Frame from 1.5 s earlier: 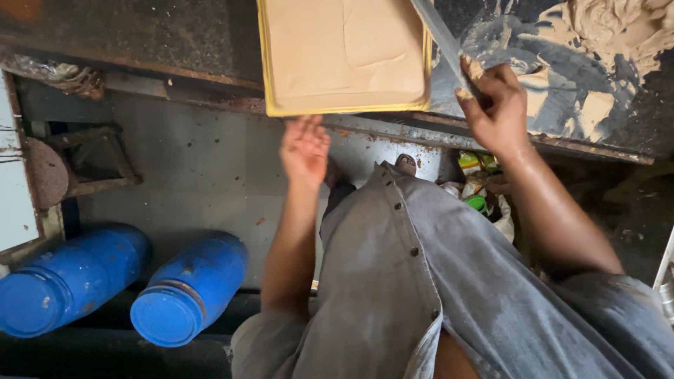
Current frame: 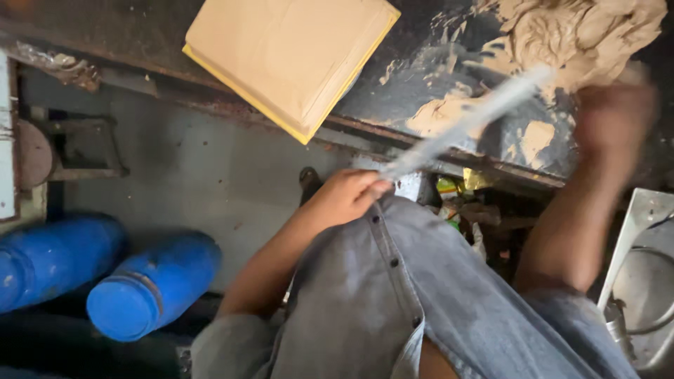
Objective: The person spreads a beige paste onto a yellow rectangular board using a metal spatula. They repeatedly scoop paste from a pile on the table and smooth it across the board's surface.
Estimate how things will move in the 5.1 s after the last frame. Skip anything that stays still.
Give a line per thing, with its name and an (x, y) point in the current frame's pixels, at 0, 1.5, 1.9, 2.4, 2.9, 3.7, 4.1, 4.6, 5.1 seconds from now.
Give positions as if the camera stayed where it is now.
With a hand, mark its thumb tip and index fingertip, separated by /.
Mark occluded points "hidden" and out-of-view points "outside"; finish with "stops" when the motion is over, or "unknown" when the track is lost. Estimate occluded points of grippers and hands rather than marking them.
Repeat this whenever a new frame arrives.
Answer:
long metal spatula: (463, 126) (381, 75) (530, 201) (438, 63) (421, 28) (295, 119) (500, 162) (458, 72) (440, 57)
left hand: (383, 186)/(386, 185) (375, 174)/(379, 154) (422, 210)/(411, 197) (393, 155)/(394, 140) (263, 126)/(281, 109) (291, 144)/(311, 139) (411, 187)/(401, 183) (397, 133)/(402, 113) (230, 111)/(276, 110)
right hand: (561, 130)/(584, 104) (390, 127)/(389, 121) (541, 144)/(555, 129) (406, 127)/(417, 105) (430, 73)/(435, 69) (349, 152)/(336, 132) (479, 126)/(487, 116) (407, 146)/(444, 98) (441, 116)/(452, 109)

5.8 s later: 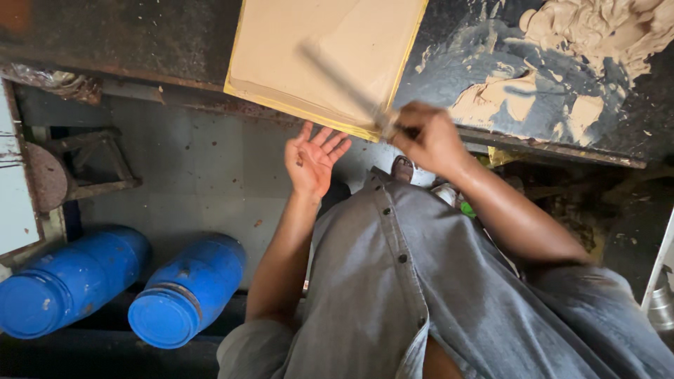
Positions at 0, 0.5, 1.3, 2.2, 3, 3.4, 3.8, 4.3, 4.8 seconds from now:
long metal spatula: (348, 88) (501, 53) (470, 42) (349, 71) (555, 182) (462, 66) (464, 49) (442, 39) (363, 51)
left hand: (299, 136)/(317, 116) (436, 145)/(433, 148) (291, 117)/(296, 110) (288, 134)/(337, 122) (434, 204)/(422, 202) (415, 147)/(406, 154) (215, 107)/(231, 88) (251, 121)/(296, 99) (277, 126)/(317, 105)
right hand: (390, 134)/(386, 122) (458, 118)/(460, 112) (457, 101)/(471, 80) (392, 127)/(390, 121) (539, 111)/(542, 102) (478, 119)/(489, 84) (454, 117)/(468, 79) (445, 94)/(453, 88) (388, 111)/(391, 105)

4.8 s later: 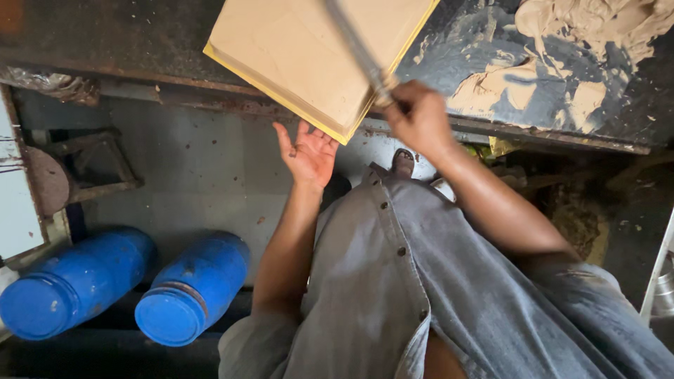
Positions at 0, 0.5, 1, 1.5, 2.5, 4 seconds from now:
yellow square board with beige paste coating: (318, 53) (307, 55) (307, 55) (307, 55) (313, 57) (306, 19)
long metal spatula: (356, 47) (406, 61) (526, 171) (470, 35) (412, 32) (465, 81)
left hand: (273, 127)/(313, 104) (383, 161)/(378, 150) (408, 184)/(409, 182) (400, 150)/(395, 137) (263, 128)/(285, 104) (405, 142)/(399, 154)
right hand: (384, 106)/(386, 100) (399, 111)/(402, 106) (581, 99)/(606, 72) (443, 98)/(474, 49) (422, 78)/(430, 69) (525, 107)/(528, 110)

